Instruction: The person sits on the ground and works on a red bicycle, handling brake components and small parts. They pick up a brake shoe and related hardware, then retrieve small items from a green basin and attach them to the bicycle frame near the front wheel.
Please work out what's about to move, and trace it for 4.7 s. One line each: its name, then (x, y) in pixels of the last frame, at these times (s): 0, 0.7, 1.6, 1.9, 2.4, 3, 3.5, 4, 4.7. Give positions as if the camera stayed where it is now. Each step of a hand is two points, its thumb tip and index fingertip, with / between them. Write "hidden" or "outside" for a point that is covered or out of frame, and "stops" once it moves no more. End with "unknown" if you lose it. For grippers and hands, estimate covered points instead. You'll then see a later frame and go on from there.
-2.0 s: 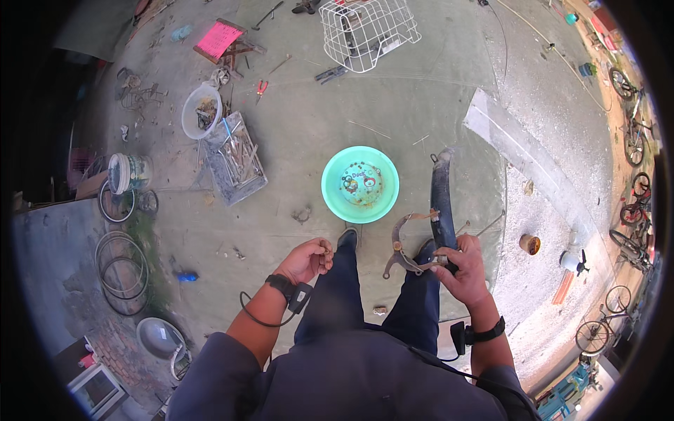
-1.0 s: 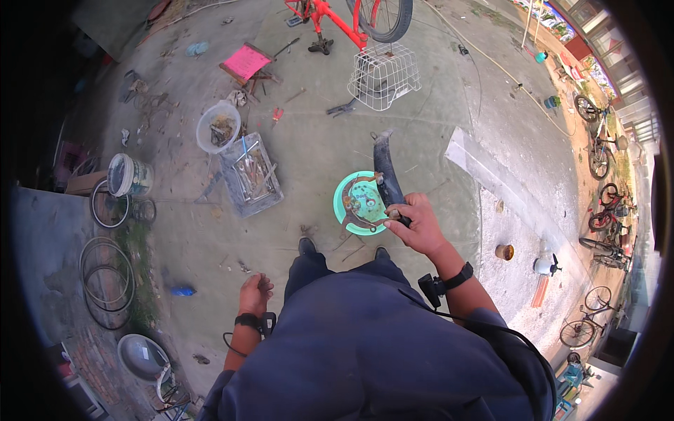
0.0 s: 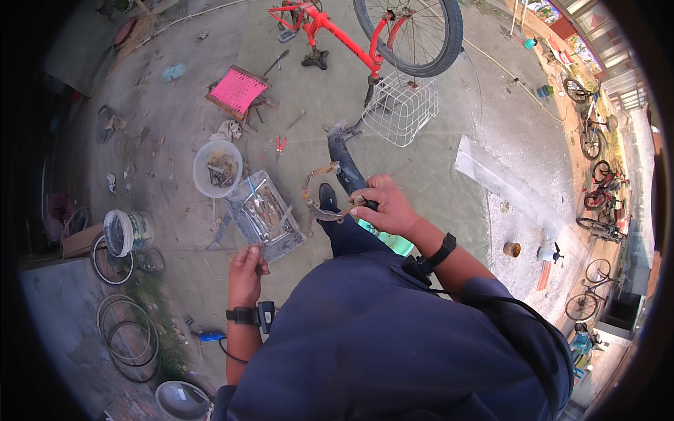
rusty brake caliper: (312, 203) (300, 108) (314, 64) (321, 52) (318, 48) (325, 78) (334, 101) (347, 98) (346, 97)
black curved mudguard: (347, 168) (341, 50) (360, 66) (365, 104) (347, 112) (345, 126) (353, 131) (360, 137) (356, 125)
left hand: (253, 249)/(262, 247) (300, 106)/(301, 114) (314, 64)/(313, 67) (321, 56)/(321, 58) (313, 47)/(312, 50) (321, 78)/(320, 80) (333, 100)/(333, 102) (347, 96)/(347, 100) (347, 95)/(345, 100)
right hand: (356, 215)/(355, 201) (336, 127)/(336, 121) (341, 115)/(348, 115) (348, 141)/(350, 145) (328, 143)/(334, 146) (324, 142)/(331, 147) (324, 138)/(333, 139) (329, 149)/(335, 146) (337, 141)/(345, 144)

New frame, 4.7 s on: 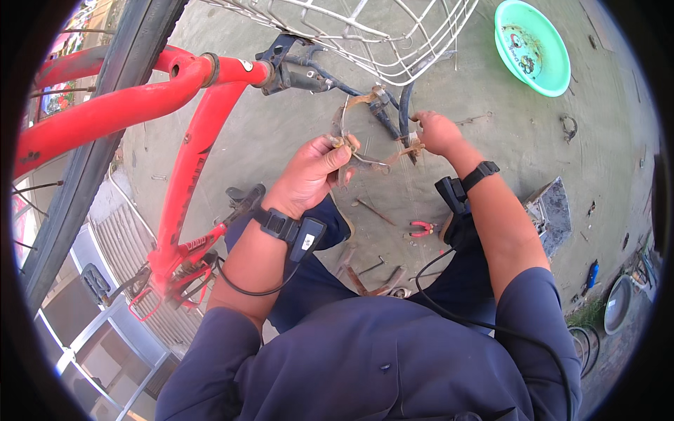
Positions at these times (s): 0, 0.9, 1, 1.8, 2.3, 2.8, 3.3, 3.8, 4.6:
rusty brake caliper: (350, 143) (370, 172) (371, 172) (385, 168) (386, 171) (396, 183) (431, 189) (423, 224) (388, 175)
small rusty nut and washer: hidden hidden hidden (352, 166) (352, 171) (356, 173) (338, 154) hidden hidden
left hand: (344, 146)/(354, 144) (363, 180)/(376, 174) (366, 182)/(378, 177) (375, 179)/(372, 151) (377, 178)/(373, 165) (372, 181)/(367, 165) (338, 154)/(342, 152) (386, 235)/(404, 220) (374, 181)/(387, 188)
right hand: (416, 136)/(415, 120) (373, 211)/(377, 158) (374, 211)/(379, 160) (380, 200)/(391, 159) (384, 197)/(392, 163) (400, 195)/(398, 176) (428, 204)/(428, 190) (428, 190)/(421, 212) (481, 170)/(465, 172)

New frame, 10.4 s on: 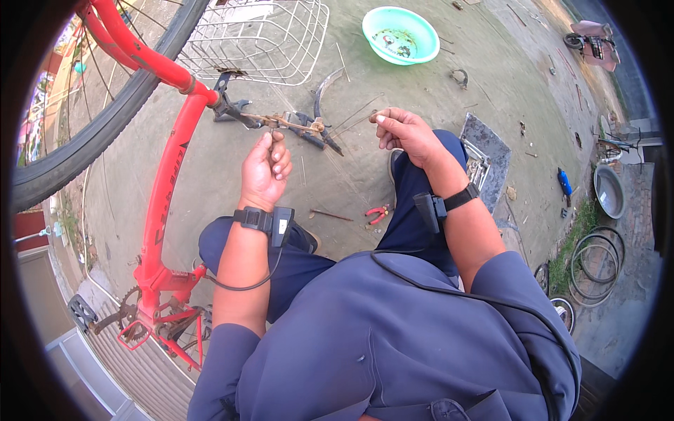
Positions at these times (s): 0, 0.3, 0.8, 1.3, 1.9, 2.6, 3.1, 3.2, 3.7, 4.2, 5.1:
rusty brake caliper: (279, 122) (279, 122) (280, 123) (285, 127) (290, 129) (275, 126) (250, 99) (249, 80) (226, 49) (258, 99) (259, 117)
left hand: (265, 134)/(278, 137) (267, 134)/(280, 137) (269, 134)/(281, 139) (271, 135)/(281, 141) (278, 138)/(291, 145) (271, 144)/(285, 149) (243, 131)/(270, 132) (234, 132)/(266, 130) (234, 137)/(264, 137) (238, 131)/(235, 124) (247, 133)/(259, 139)
right hand: (379, 117)/(372, 122) (380, 117)/(373, 121) (382, 117)/(375, 121) (382, 118)/(375, 122) (317, 148)/(320, 123) (299, 140)/(291, 122) (274, 105)/(274, 95) (266, 86)/(265, 77) (242, 54)/(245, 53) (262, 88)/(270, 83) (263, 121)/(251, 120)

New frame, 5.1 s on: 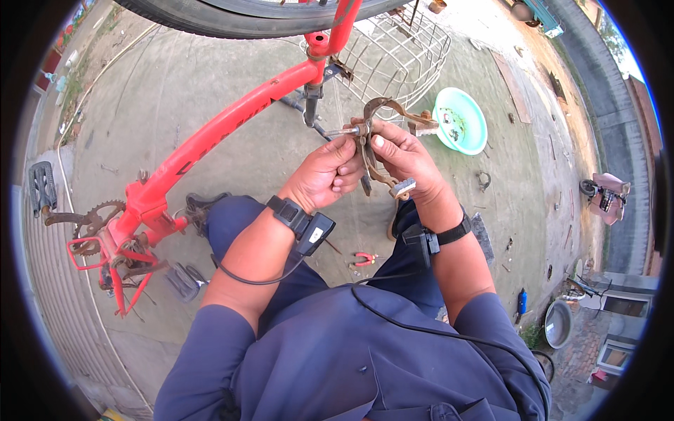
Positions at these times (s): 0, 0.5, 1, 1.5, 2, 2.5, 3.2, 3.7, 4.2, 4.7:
rusty brake caliper: (369, 132) (387, 70) (362, 59) (354, 66) (371, 67) (368, 64) (380, 39) (378, 40) (379, 36) (369, 37)
left hand: (349, 137)/(355, 149) (339, 128)/(353, 139) (340, 128)/(353, 139) (338, 128)/(352, 140) (338, 128)/(352, 140) (338, 128)/(353, 140) (341, 129)/(354, 140) (345, 129)/(358, 140) stops
right hand: (374, 139)/(357, 127) (389, 63)/(378, 65) (365, 50)/(357, 52) (356, 57)/(348, 58) (374, 68)/(364, 67) (370, 63)/(363, 65) (373, 34)/(366, 36) (378, 33)/(365, 37) (376, 31)/(371, 30) (363, 47)/(359, 26)

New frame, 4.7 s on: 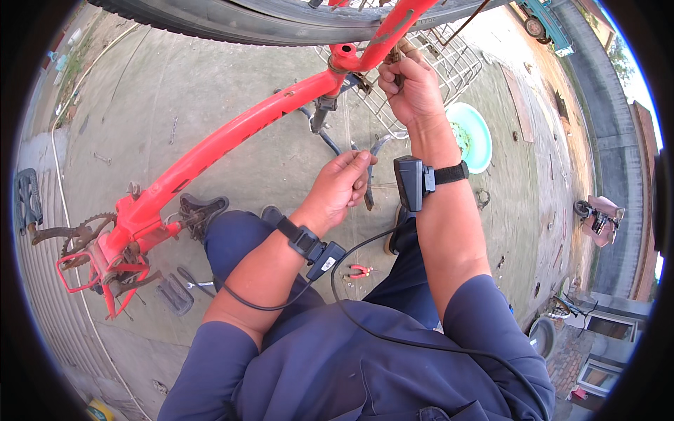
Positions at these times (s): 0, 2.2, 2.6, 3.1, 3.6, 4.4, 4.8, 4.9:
rusty brake caliper: (398, 52) (420, 53) (423, 53) (415, 58) (413, 59) (414, 61) (413, 98) (408, 111)
small rusty nut and washer: hidden (343, 150) (345, 145) (355, 143) (352, 137) stops
left hand: (365, 152)/(374, 164) (346, 157)/(358, 132) (349, 148)/(359, 133) (354, 148)/(361, 136) (347, 141)/(360, 130) (340, 135)/(353, 132) (345, 139)/(356, 130) (346, 141)/(354, 131)
right hand: (391, 63)/(388, 37) (405, 54)/(399, 43) (411, 55)/(403, 45) (404, 60)/(396, 54) (401, 62)/(392, 58) (405, 72)/(404, 63) (406, 109)/(403, 99) (404, 122)/(399, 110)

